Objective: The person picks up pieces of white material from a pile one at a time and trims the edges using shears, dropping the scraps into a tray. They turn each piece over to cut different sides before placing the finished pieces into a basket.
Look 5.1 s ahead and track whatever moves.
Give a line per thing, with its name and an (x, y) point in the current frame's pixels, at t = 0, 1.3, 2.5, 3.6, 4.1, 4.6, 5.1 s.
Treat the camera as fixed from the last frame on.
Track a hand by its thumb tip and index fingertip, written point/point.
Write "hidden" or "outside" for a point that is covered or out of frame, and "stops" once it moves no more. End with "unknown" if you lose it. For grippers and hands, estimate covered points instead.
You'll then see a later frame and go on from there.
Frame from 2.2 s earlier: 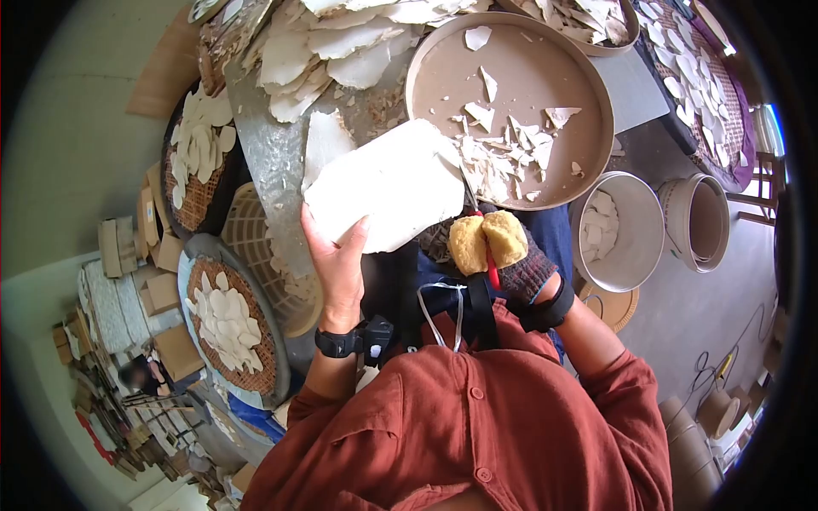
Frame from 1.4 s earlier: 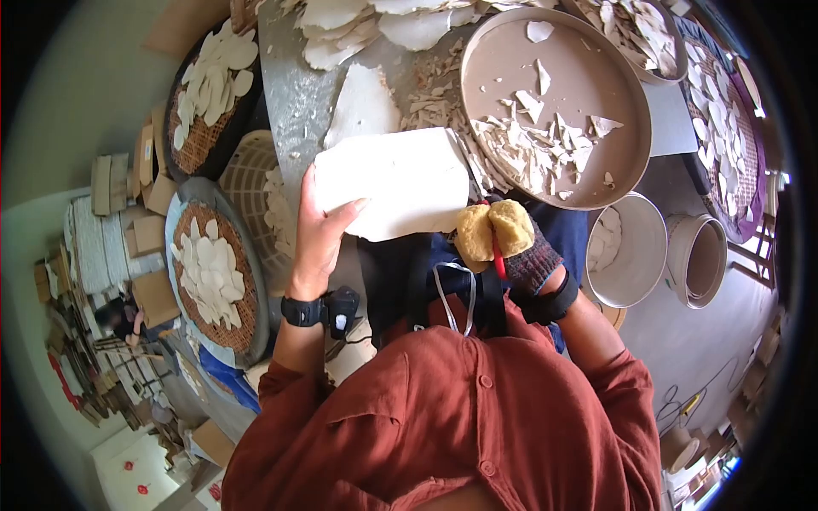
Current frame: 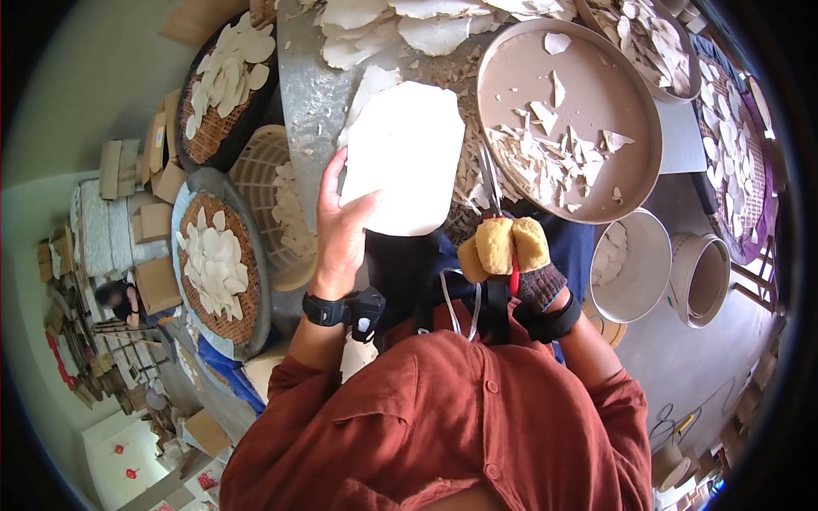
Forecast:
shears with padded yellow handles: (502, 230) (501, 229) (470, 232) (470, 249) stops
large white slice: (403, 158) (408, 165) (378, 148) (390, 138) (403, 149) (418, 152) (417, 153)
left hand: (380, 193)/(351, 150) (388, 199)/(337, 164) (383, 179)/(350, 154) (383, 169)/(363, 133) (396, 174)/(377, 135) (406, 177)/(391, 136) (406, 177)/(392, 140)
right hand: (512, 229)/(487, 229) (490, 238)/(481, 233) (486, 234)/(464, 229) (477, 266)/(461, 257) (458, 277)/(451, 259) (457, 298)/(444, 255) (463, 257)/(446, 257)

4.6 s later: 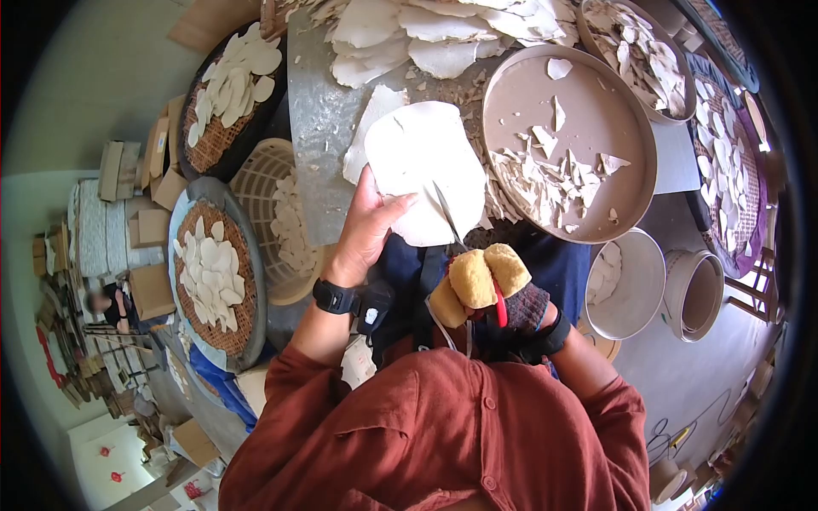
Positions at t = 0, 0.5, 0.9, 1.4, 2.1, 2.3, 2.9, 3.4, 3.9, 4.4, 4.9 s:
shears with padded yellow handles: (469, 261) (473, 263) (470, 266) (476, 260) (466, 261) (469, 267) (461, 261) (465, 242) (482, 245) (478, 242) (483, 247)
large white slice: (426, 172) (425, 174) (405, 162) (382, 180) (402, 182) (410, 188) (412, 188) (385, 175) (371, 186) (397, 213) (349, 178)
left hand: (414, 196)/(400, 156) (414, 196)/(400, 160) (378, 177)/(384, 158) (360, 180)/(360, 178) (380, 186)/(368, 150) (387, 192)/(376, 155) (391, 189)/(385, 152) (364, 174)/(370, 152) (338, 197)/(352, 187) (385, 219)/(371, 177) (337, 197)/(341, 181)
right hand: (458, 314)/(446, 273) (466, 274)/(449, 274) (467, 285)/(456, 267) (470, 282)/(453, 272) (476, 263)/(461, 257) (462, 288)/(454, 276) (454, 281)/(444, 276) (466, 255)/(455, 255) (481, 279)/(468, 253) (494, 243)/(470, 241) (496, 255)/(473, 248)

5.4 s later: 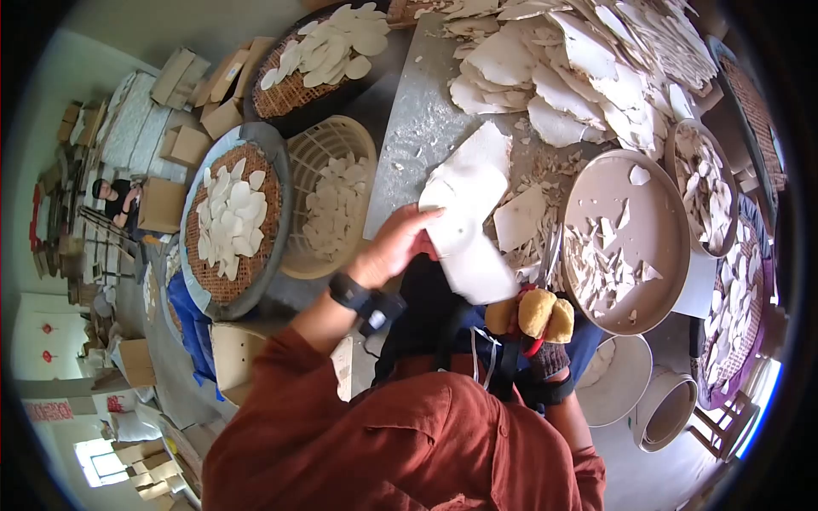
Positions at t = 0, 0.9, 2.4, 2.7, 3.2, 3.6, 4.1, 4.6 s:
shears with padded yellow handles: (538, 296) (507, 332) (492, 325) (506, 331) (515, 317) (506, 297) (529, 295) (524, 300)
large white slice: (460, 231) (512, 200) hidden hidden hidden hidden hidden hidden
tapered white slice: (483, 152) (483, 152) (483, 152) (490, 174) (483, 187) (491, 188) (507, 223) (507, 223)
angular white offcut: (520, 218) (527, 192) hidden hidden hidden hidden hidden hidden
left hand: (438, 218)/(453, 221) (500, 221)/(501, 208) (413, 229)/(405, 201) (478, 205)/(451, 151) (469, 195)/(442, 164) (470, 183)/(462, 171) (477, 231)/(453, 191) (482, 228)/(451, 185)
right hand: (523, 306)/(520, 299) (501, 340)/(497, 324) (481, 349)/(487, 321) (489, 364)/(502, 328) (508, 328)/(506, 314) (498, 306)/(493, 302) (533, 304)/(521, 290) (518, 309)/(507, 297)

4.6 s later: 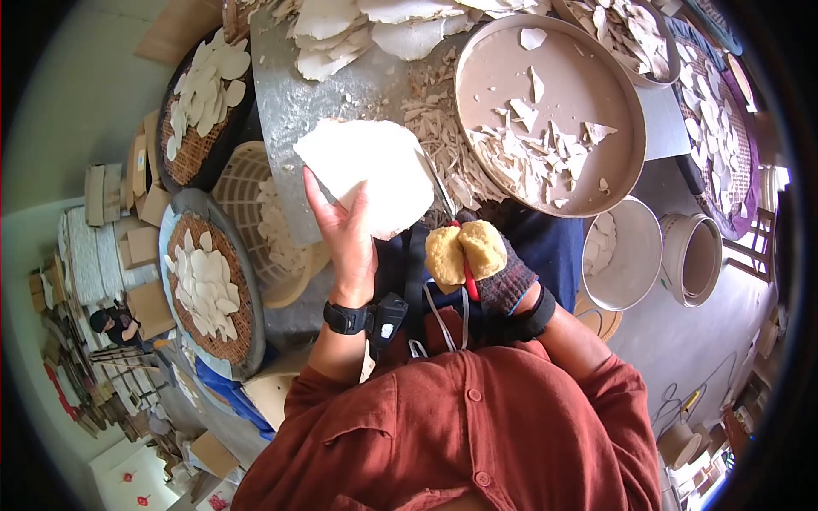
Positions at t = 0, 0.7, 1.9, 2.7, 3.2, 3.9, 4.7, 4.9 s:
shears with padded yellow handles: (458, 233) (459, 229) (457, 228) (461, 226) (464, 228) (470, 228) (446, 263) (460, 230)
tapered white slice: (369, 174) (384, 184) (393, 195) (398, 214) (397, 219) (398, 240) (335, 160) (369, 173)
left hand: (365, 188)/(318, 163) (376, 197)/(337, 164) (376, 187)/(357, 144) (392, 210)/(384, 161) (395, 217)/(390, 164) (399, 240)/(406, 182) (333, 187)/(305, 173) (353, 195)/(323, 165)
right hand: (454, 246)/(439, 238) (447, 253)/(442, 242) (465, 232)/(449, 231) (456, 238)/(447, 238) (454, 259)/(449, 242) (471, 237)/(456, 236) (445, 291)/(444, 261) (463, 240)/(448, 241)

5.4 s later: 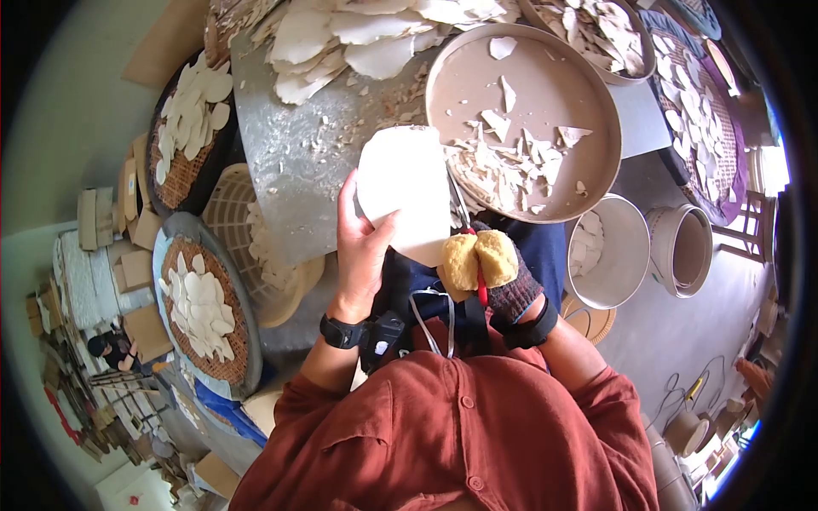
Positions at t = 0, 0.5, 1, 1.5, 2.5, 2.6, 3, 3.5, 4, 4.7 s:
shears with padded yellow handles: (472, 240) (468, 241) (456, 242) (456, 241) (459, 244) (457, 248) (470, 239) (499, 259) (454, 285) (456, 276)
tapered white slice: (404, 192) (392, 211) (376, 215) (373, 224) (356, 209) (353, 205) (393, 175) (354, 206) hidden hidden
heap of white trimmings: (417, 112) (417, 112) (417, 112) (417, 112) (417, 112) (417, 112) (417, 112) (417, 112) (404, 168) hidden
left hand: (401, 214)/(364, 172) (369, 227)/(348, 185) (355, 226)/(338, 189) (349, 224)/(343, 187) (309, 231)/(327, 221) (321, 225)/(321, 200) (374, 193)/(343, 158) (320, 197)/(326, 159) (389, 125)/(381, 102) (350, 375)/(351, 364)
right hand: (468, 252)/(455, 244) (467, 254)/(449, 252) (455, 252)/(438, 250) (452, 250)/(436, 251) (464, 263)/(444, 252) (472, 256)/(447, 252) (476, 242)/(453, 238) (509, 260)/(491, 264) (452, 317)/(446, 280) (458, 307)/(447, 284)

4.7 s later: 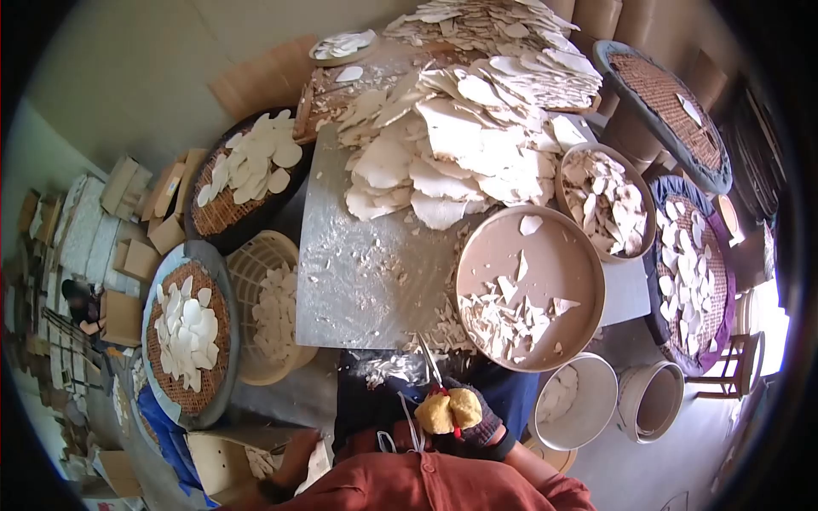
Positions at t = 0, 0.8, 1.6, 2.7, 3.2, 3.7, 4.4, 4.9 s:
shears with padded yellow handles: (442, 395) (470, 373) (460, 362) (442, 360) (435, 367) (446, 390) (435, 382) (430, 387)
small round brown-edged slice: hidden hidden hidden (349, 217) (359, 244) (366, 262) (394, 340) (398, 331)
left hand: (319, 449)/(322, 442) (334, 179)/(340, 177) (355, 137)/(360, 141) (343, 162)/(336, 145) (332, 240)/(338, 223) (355, 273)/(354, 271) (387, 341)/(377, 316) (398, 335)/(386, 311)
right hand: (438, 417)/(433, 399) (467, 392)/(458, 377) (450, 360)/(444, 351) (433, 367)/(431, 357) (429, 376)/(426, 366) (437, 398)/(433, 380) (439, 382)/(423, 381) (419, 400)/(415, 389)

